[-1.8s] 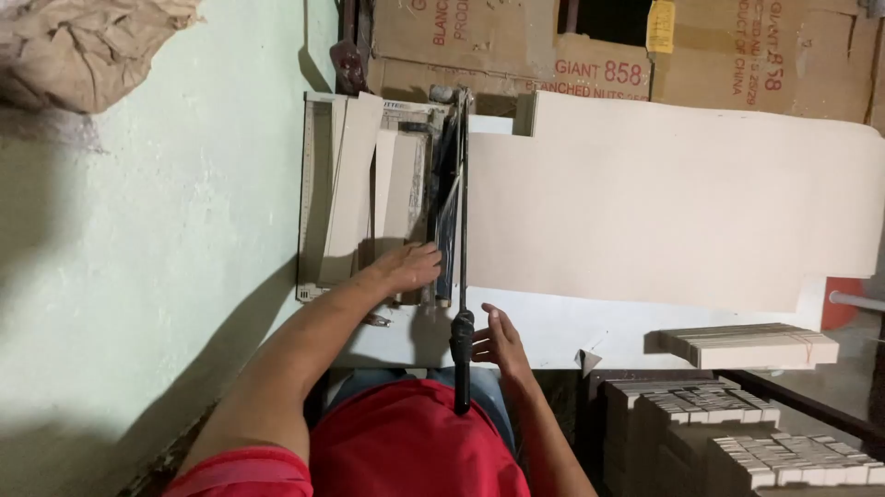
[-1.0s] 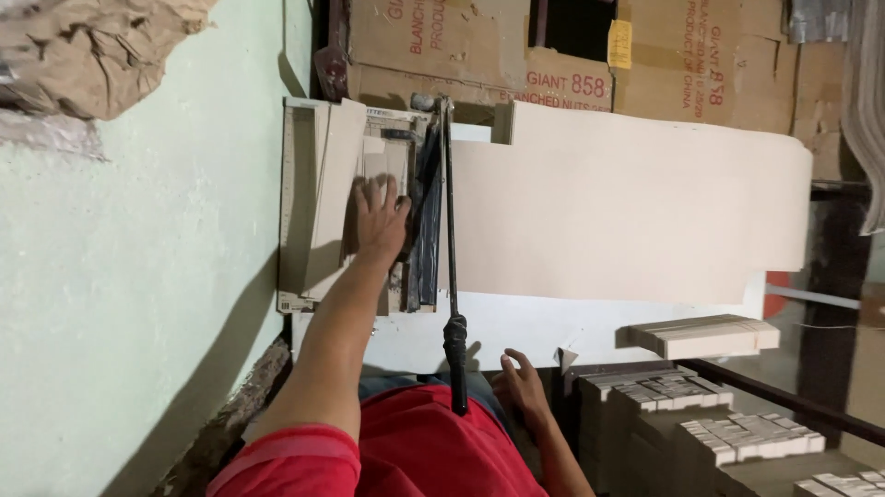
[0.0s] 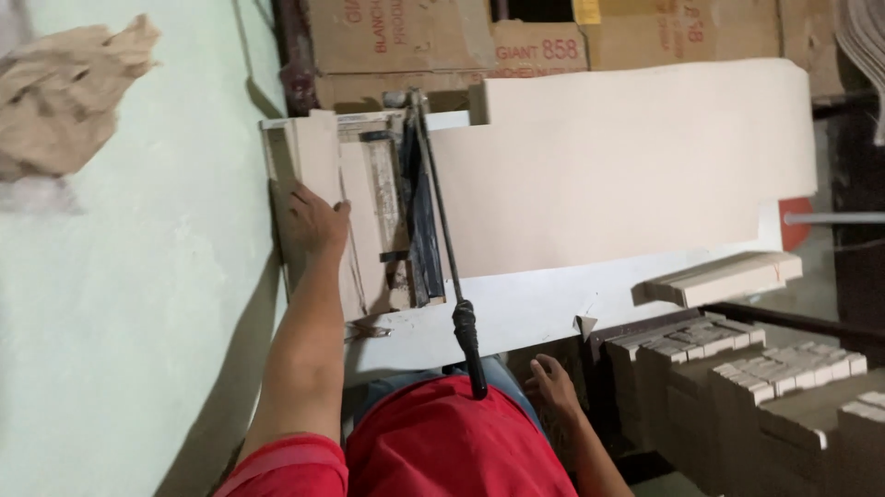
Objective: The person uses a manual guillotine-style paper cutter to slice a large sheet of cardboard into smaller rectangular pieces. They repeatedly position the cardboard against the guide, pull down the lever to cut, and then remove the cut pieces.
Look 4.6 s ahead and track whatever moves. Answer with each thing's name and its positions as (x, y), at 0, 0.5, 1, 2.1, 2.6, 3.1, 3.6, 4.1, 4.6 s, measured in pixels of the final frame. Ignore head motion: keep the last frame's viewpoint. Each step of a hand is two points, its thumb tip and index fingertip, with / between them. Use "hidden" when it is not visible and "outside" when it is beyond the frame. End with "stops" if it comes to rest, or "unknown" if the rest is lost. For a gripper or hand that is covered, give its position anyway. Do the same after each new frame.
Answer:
large beige cardboard sheet: (597, 191) (597, 191) (591, 206) (597, 188) (597, 188) (607, 180) (601, 214) (606, 218) (580, 196)
short cardboard strip: hidden hidden hidden (430, 203) (418, 229) (366, 214) (370, 208) stops
left hand: (343, 204)/(294, 186) (383, 237)/(356, 191) (425, 277)/(420, 236) (428, 260)/(419, 206) (433, 280)/(428, 280) (393, 254)/(394, 243) (408, 251)/(412, 230) (409, 255)/(412, 233) (429, 245)/(423, 213)
right hand: (533, 361)/(535, 356) (542, 268)/(552, 280) (519, 278)/(518, 286) (456, 339)/(462, 299) (506, 282)/(496, 286) (537, 254)/(535, 268) (528, 286)/(527, 293) (544, 293)/(545, 301) (508, 270)/(502, 283)

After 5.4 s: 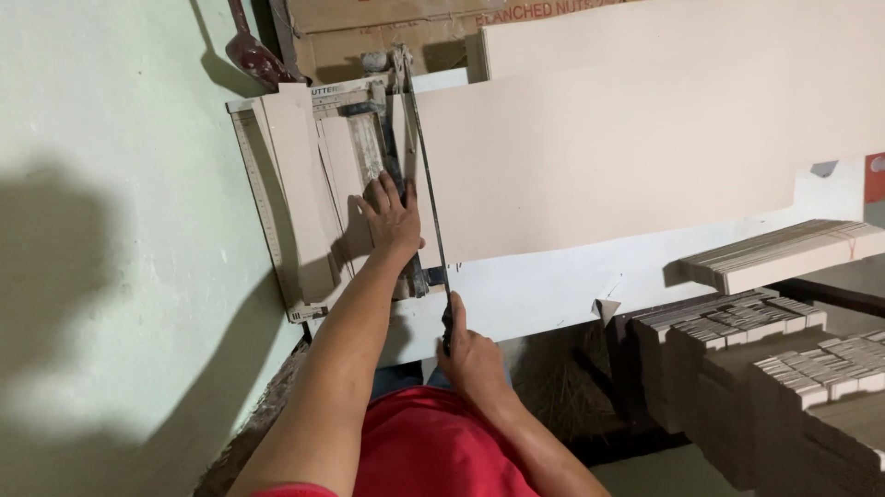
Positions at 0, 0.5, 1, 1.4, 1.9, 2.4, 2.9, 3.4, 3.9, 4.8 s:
large beige cardboard sheet: (595, 155) (595, 155) (595, 155) (595, 155) (595, 155) (612, 179) (581, 171) (578, 173) (578, 173) (605, 182)
short cardboard strip: hidden (421, 184) (363, 196) (351, 198) (347, 205) (339, 197) (339, 197) (339, 197) (339, 197) hidden
short cardboard strip: hidden hidden hidden hidden hidden hidden hidden hidden (413, 178) (342, 204)
left hand: (423, 245)/(408, 182) (421, 207)/(429, 212) (403, 265)/(397, 263) (376, 249)/(386, 235) (372, 250)/(382, 225) (398, 249)/(402, 218) (423, 246)/(409, 194) (416, 248)/(404, 191) (418, 246)/(421, 210) (375, 254)/(372, 249)
right hand: (438, 345)/(456, 295) (465, 311)/(467, 285) (436, 261)/(438, 240) (502, 271)/(506, 275) (547, 255)/(549, 257) (534, 264)/(539, 274) (505, 258)/(500, 272) (418, 366)/(450, 301) (433, 359)/(466, 304) (531, 262)/(531, 273)

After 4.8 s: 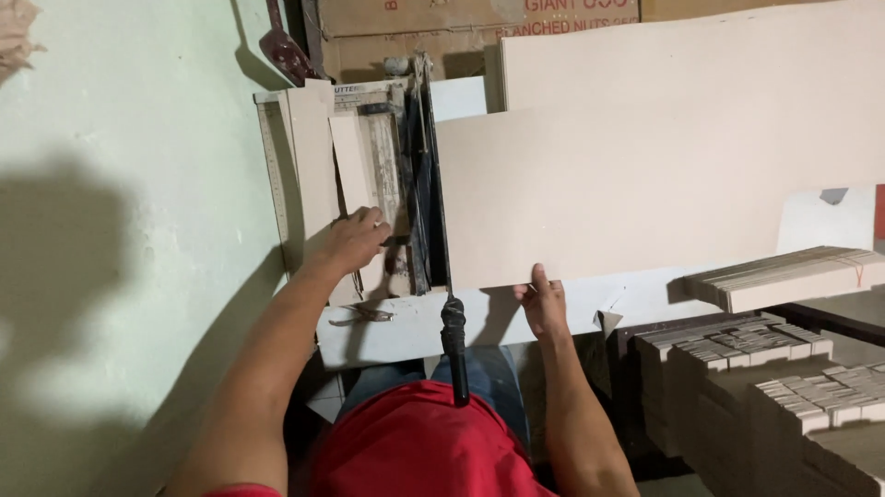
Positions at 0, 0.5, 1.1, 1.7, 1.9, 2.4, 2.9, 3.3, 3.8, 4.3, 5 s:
large beige cardboard sheet: (611, 191) (583, 178) (586, 172) (586, 172) (586, 172) (577, 190) (584, 173) (584, 173) (584, 173) (584, 173) (564, 176)
black-handled cutter lever: (452, 324) (452, 324) (451, 328) (449, 320) (452, 322) (452, 322) (452, 322) (446, 303) (454, 324) stops
short cardboard strip: hidden hidden hidden (426, 180) (416, 206) (358, 191) (353, 192) (353, 192) (353, 192) hidden hidden
short cardboard strip: hidden hidden hidden hidden hidden hidden hidden (425, 179) (419, 200) (368, 192) (357, 181)
left hand: (384, 246)/(381, 241) (388, 223)/(382, 198) (427, 235)/(411, 185) (432, 213)/(430, 186) (436, 253)/(422, 255) (392, 228)/(390, 219) (429, 245)/(411, 187) (425, 246)/(418, 185) (437, 261)/(426, 256) (384, 249)/(385, 239) (395, 225)/(409, 192)
right hand: (535, 266)/(534, 277) (502, 255)/(495, 272) (448, 299)/(463, 271) (434, 329)/(465, 287) (498, 270)/(506, 270) (505, 274)/(497, 280) (473, 269)/(478, 275) (449, 329)/(458, 289) (470, 296)/(471, 286) (520, 265)/(534, 270) (511, 257)/(509, 267)

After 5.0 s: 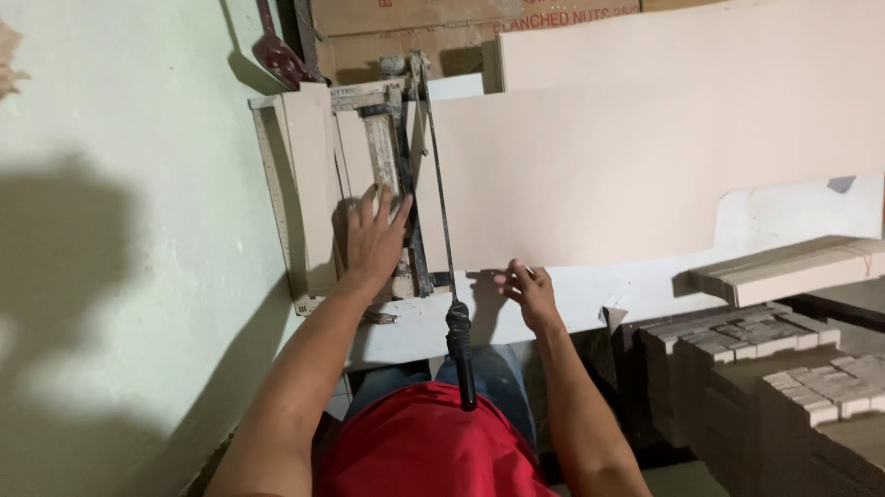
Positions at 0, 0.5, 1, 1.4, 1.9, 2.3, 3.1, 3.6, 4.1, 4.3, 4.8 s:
large beige cardboard sheet: (567, 177) (573, 175) (573, 175) (583, 178) (581, 199) (566, 193) (555, 184) (567, 178) (567, 178) (567, 178) (577, 179)
black-handled cutter lever: (458, 329) (460, 325) (457, 329) (458, 330) (458, 330) (458, 330) (458, 330) (452, 309) (458, 313) (462, 328) (460, 329)
short cardboard strip: hidden hidden (428, 184) (397, 206) (359, 200) (357, 189) (357, 189) (357, 189) (357, 189) (357, 189) hidden
short cardboard strip: hidden hidden hidden hidden hidden hidden hidden (423, 183) (423, 183) (424, 190) (361, 195)
left hand: (397, 231)/(410, 198) (427, 238)/(417, 189) (434, 239)/(434, 194) (413, 263)/(411, 264) (395, 239)/(400, 229) (412, 231)/(415, 211) (429, 247)/(418, 187) (429, 246)/(422, 183) (431, 244)/(425, 188) (445, 236)/(441, 217) (387, 258)/(390, 250)
right hand: (514, 259)/(512, 268) (439, 314)/(461, 281) (437, 334)/(469, 294) (539, 248)/(541, 263) (534, 272)/(538, 283) (509, 270)/(508, 284) (497, 259)/(487, 277) (451, 334)/(465, 292) (454, 336)/(468, 289) (460, 325)/(472, 287) (587, 254)/(596, 262)

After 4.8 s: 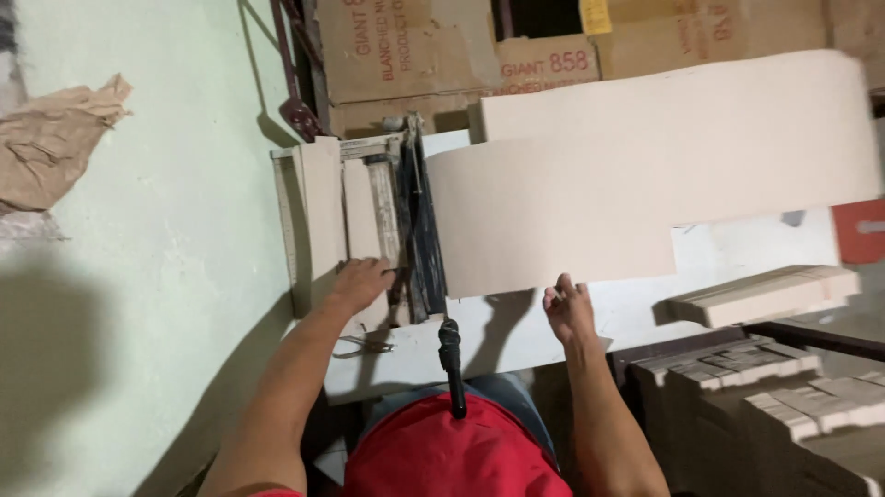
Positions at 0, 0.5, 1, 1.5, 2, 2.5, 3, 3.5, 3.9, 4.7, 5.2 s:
large beige cardboard sheet: (553, 213) (707, 236) (630, 191) (587, 224) (539, 214) (521, 209) (533, 206) (533, 206) (533, 206) (543, 235) (520, 208)
short cardboard strip: hidden hidden hidden hidden hidden hidden hidden (427, 223) (370, 230) (362, 224) (360, 224)
left hand: (384, 285)/(387, 277) (399, 309)/(398, 289) (377, 395)/(374, 379) (378, 374)/(374, 360) (408, 328)/(404, 322) (427, 261)/(414, 217) (420, 265)/(413, 226) (425, 268)/(428, 230) (408, 282)/(408, 280) (388, 248)/(386, 228) (428, 267)/(414, 216)
right hand: (564, 276)/(573, 283) outside (616, 237)/(649, 216) (539, 296)/(544, 303) (467, 292)/(466, 301) (458, 283)/(457, 298) (424, 345)/(453, 304) (430, 350)/(464, 309) (521, 280)/(536, 293) (518, 306)/(520, 313) (495, 278)/(495, 285)

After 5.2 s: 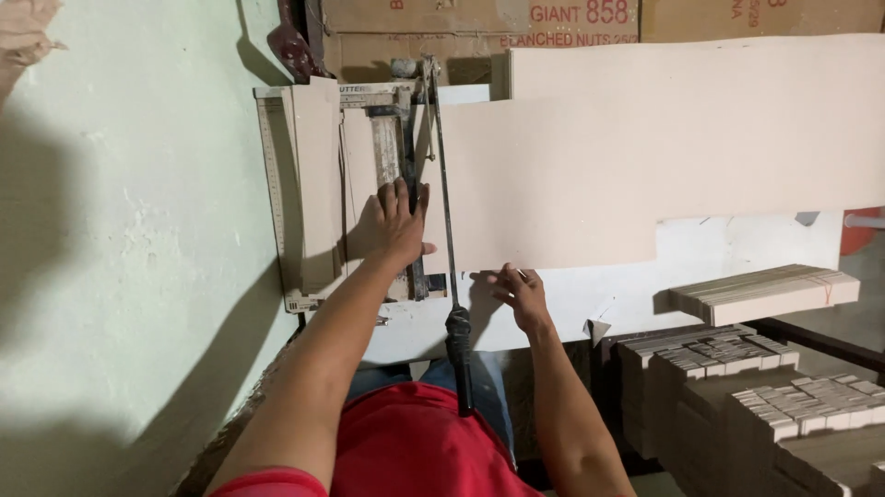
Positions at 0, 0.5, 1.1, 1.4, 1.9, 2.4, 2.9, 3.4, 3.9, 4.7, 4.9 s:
large beige cardboard sheet: (536, 184) (548, 184) (548, 184) (548, 184) (542, 210) (536, 187) (544, 189) (544, 189) (552, 202) (532, 180) (532, 180)
black-handled cutter lever: (458, 333) (449, 324) (448, 319) (453, 330) (453, 330) (453, 330) (444, 326) (456, 329) (453, 327) (450, 317) (447, 306)
short cardboard strip: hidden hidden (430, 187) (428, 195) (357, 202) (359, 191) (359, 191) (359, 191) hidden hidden hidden
short cardboard strip: hidden hidden hidden hidden hidden hidden hidden (433, 190) (366, 195) (360, 186) (360, 186)
left hand: (434, 246)/(423, 187) (426, 248)/(421, 189) (428, 247)/(424, 189) (435, 258)/(431, 256) (389, 241)/(393, 230) (431, 230)/(418, 186) (430, 248)/(423, 188) (446, 247)/(448, 229) (393, 260)/(394, 251) (429, 253)/(420, 203) (427, 253)/(424, 193)
right hand: (506, 263)/(503, 268) (432, 340)/(460, 295) (442, 337)/(462, 295) (491, 287)/(492, 284) (514, 279)/(516, 289) (504, 261)/(501, 270) (435, 346)/(457, 300) (467, 320)/(473, 298) (542, 271)/(536, 283) (432, 340)/(460, 295) (449, 329)/(459, 292)

